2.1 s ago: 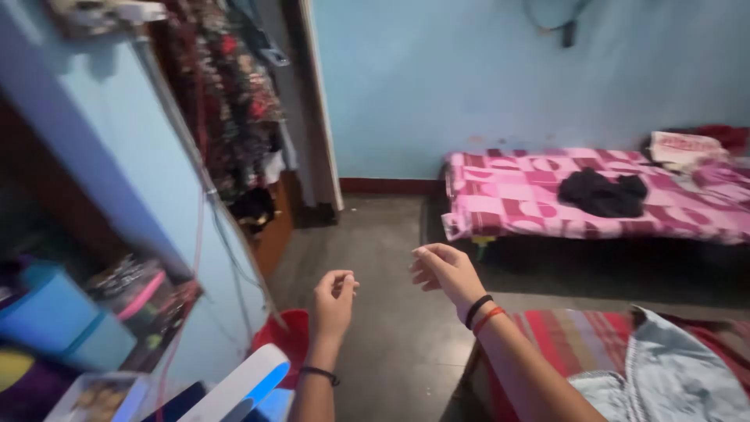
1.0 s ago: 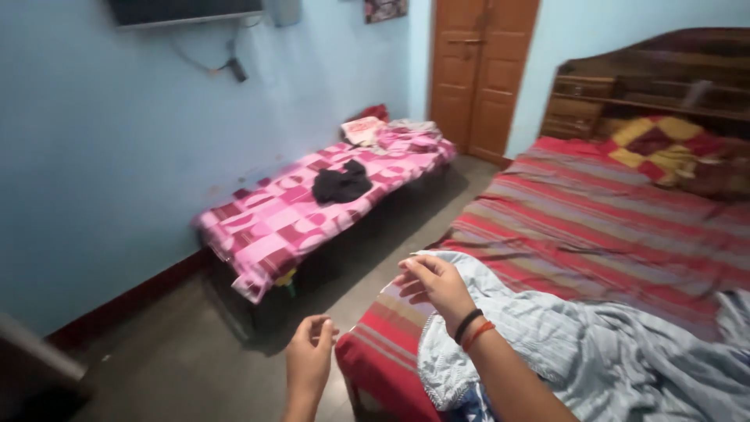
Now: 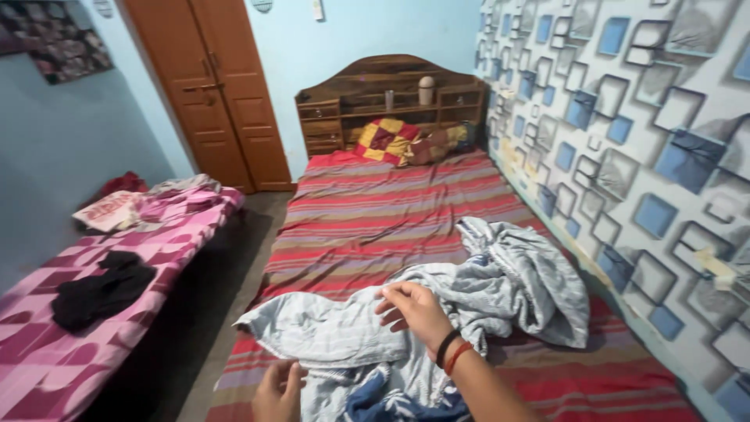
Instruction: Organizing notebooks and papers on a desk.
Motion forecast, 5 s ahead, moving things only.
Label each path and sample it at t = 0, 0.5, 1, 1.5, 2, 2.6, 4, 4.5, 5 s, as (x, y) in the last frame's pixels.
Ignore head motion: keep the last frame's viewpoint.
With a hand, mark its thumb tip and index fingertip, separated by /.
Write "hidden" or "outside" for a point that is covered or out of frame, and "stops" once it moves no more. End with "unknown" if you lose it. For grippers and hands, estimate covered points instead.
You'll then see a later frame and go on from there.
left hand: (296, 365)/(296, 362) (399, 259)/(395, 260) (481, 228)/(481, 228) (625, 264)/(625, 266) outside unknown
right hand: (388, 290)/(378, 297) (494, 232)/(482, 237) (577, 220)/(563, 224) outside/(732, 297) outside unknown

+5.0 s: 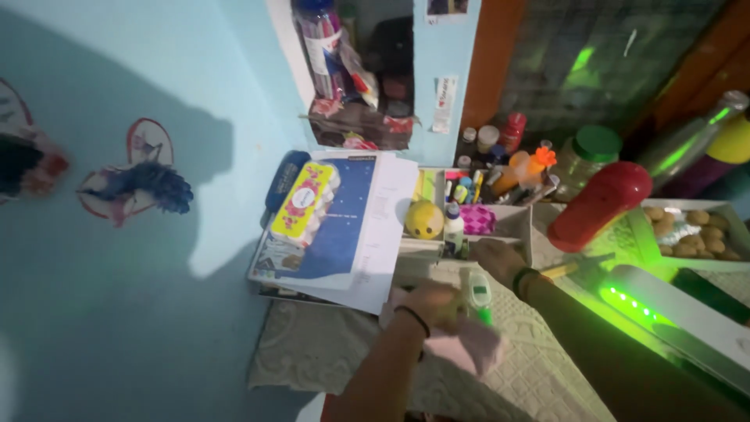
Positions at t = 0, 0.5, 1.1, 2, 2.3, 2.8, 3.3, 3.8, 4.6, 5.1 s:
pink zip pouch: (459, 340) (399, 311) stops
bunch of printed white papers: (384, 234) (384, 234) (384, 234) (384, 234) (384, 234) (384, 234) (384, 234) (379, 227) (364, 212) (346, 199)
blue starry notebook: (330, 225) (330, 225) (330, 225) (330, 225) (330, 225) (330, 225) (330, 225) (330, 225) (321, 195) (316, 191)
left hand: (452, 328)/(455, 313) (413, 238)/(417, 247) (402, 258)/(413, 266) (416, 269)/(413, 262) (416, 248)/(413, 241) (429, 250)/(430, 244) (328, 185)/(325, 182) (357, 203)/(338, 181) (334, 196)/(333, 185) (331, 197)/(327, 179)
right hand: (478, 251)/(470, 252) (447, 242)/(450, 249) (454, 238)/(456, 242) (439, 255)/(419, 241) (431, 242)/(426, 227) (429, 222)/(422, 177) (427, 216)/(421, 181) (390, 253)/(414, 257) (363, 230)/(365, 225) (338, 202)/(354, 185)

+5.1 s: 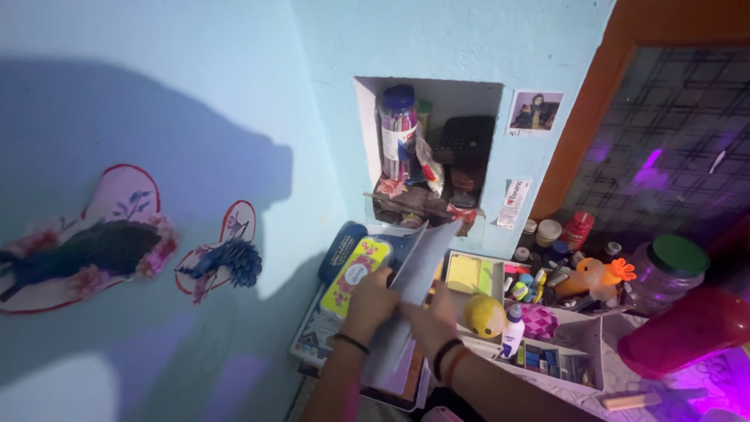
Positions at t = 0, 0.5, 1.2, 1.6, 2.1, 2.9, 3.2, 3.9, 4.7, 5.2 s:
bunch of printed white papers: (410, 299) (416, 296) (601, 316) (694, 395) (715, 403) (733, 420) (725, 415) (726, 416) (732, 420) (735, 421)
blue starry notebook: (377, 281) (374, 288) (393, 298) stops
left hand: (394, 293)/(390, 272) (395, 294)/(389, 282) (536, 303)/(524, 277) (633, 357)/(627, 342) (662, 370)/(651, 349) (659, 381)/(655, 372) (655, 376)/(650, 367) (664, 378)/(663, 365) (675, 384)/(670, 366) (676, 386)/(670, 367)
right hand: (403, 303)/(419, 284) (413, 308)/(410, 289) (721, 396)/(699, 354) outside outside outside outside outside outside outside

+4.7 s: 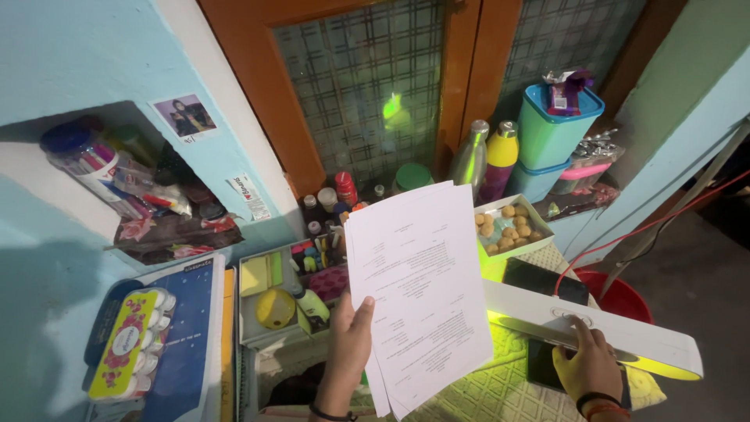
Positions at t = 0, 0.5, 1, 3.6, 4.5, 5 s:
bunch of printed white papers: (418, 295) (420, 296) (419, 298) (462, 293) (283, 290) (266, 284)
left hand: (372, 296)/(374, 281) (373, 298)/(375, 281) (370, 304)/(373, 289) (403, 346)/(400, 333) (141, 362)/(64, 363) (137, 364)/(87, 379)
right hand: (558, 346)/(575, 317) (558, 346)/(574, 313) (549, 344)/(567, 313) (474, 332)/(475, 316) (311, 306)/(312, 290) (293, 301)/(308, 280)

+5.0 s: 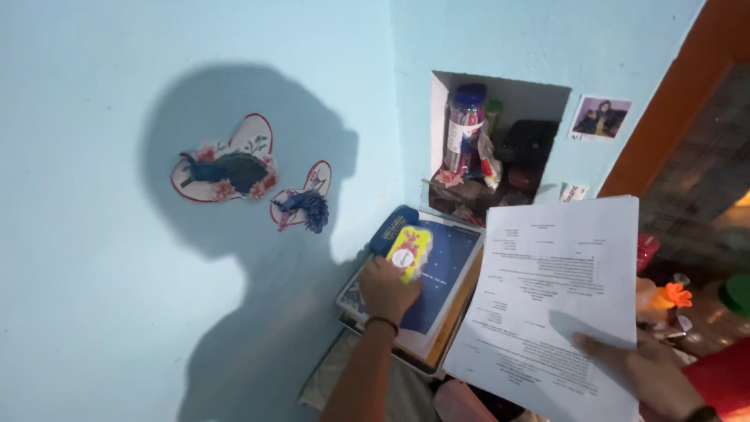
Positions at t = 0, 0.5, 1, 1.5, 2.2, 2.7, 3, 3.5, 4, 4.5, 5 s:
bunch of printed white papers: (551, 305) (534, 308) (519, 319) (552, 310) (508, 308) (452, 354) (440, 373) (508, 342) (559, 348) (589, 351) (666, 393)
yellow floral paint case: (407, 254) (359, 368) (368, 396) (388, 406) stops
dark blue pencil case: (393, 230) (393, 230) (393, 230) (397, 232) (402, 249) (375, 384) (376, 399) (373, 400) stops
blue starry notebook: (427, 279) (427, 279) (427, 279) (427, 279) (427, 279) (427, 279) (427, 279) (427, 279) (416, 279) (420, 277) (426, 247)
left hand: (417, 283)/(388, 268) (386, 395)/(344, 387) (389, 418)/(337, 415) (404, 249)/(388, 235) (413, 262)/(386, 259) (383, 404)/(352, 405) outside/(352, 417) (391, 377)/(363, 355) (448, 322)/(435, 299) (459, 300)/(444, 274) (434, 271)/(430, 256)
right hand: (578, 342)/(590, 332) (558, 343)/(569, 333) (545, 350)/(558, 348) (580, 345)/(601, 339) (533, 329)/(534, 321) (472, 374)/(481, 364) (464, 396)/(471, 391) (528, 375)/(541, 362) (584, 379)/(591, 365) (620, 389)/(624, 377) outside

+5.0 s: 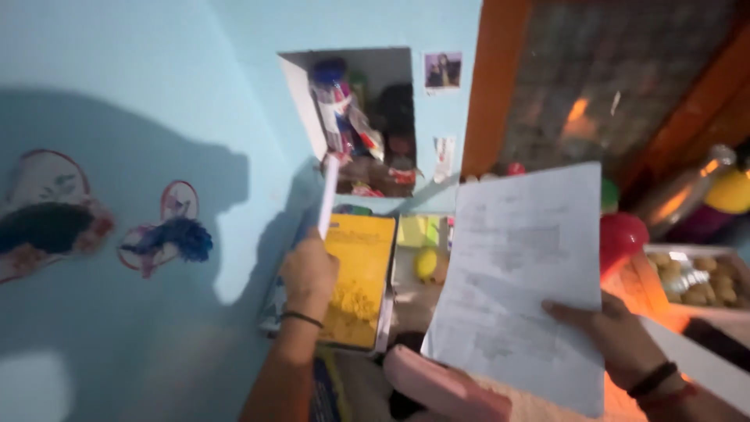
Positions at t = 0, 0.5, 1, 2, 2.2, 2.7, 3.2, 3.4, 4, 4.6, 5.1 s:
bunch of printed white papers: (523, 284) (644, 350) outside outside outside outside outside outside outside outside outside
blue starry notebook: (321, 229) (450, 350) outside outside outside outside outside outside outside outside outside
left hand: (326, 250)/(319, 238) (448, 377)/(425, 339) outside/(615, 420) outside outside (545, 416)/(538, 403) outside/(526, 414) outside/(528, 412) outside/(544, 409) outside outside
right hand: (552, 305)/(547, 296) (679, 391)/(671, 371) outside outside outside outside outside/(702, 413) outside/(679, 414) outside outside outside

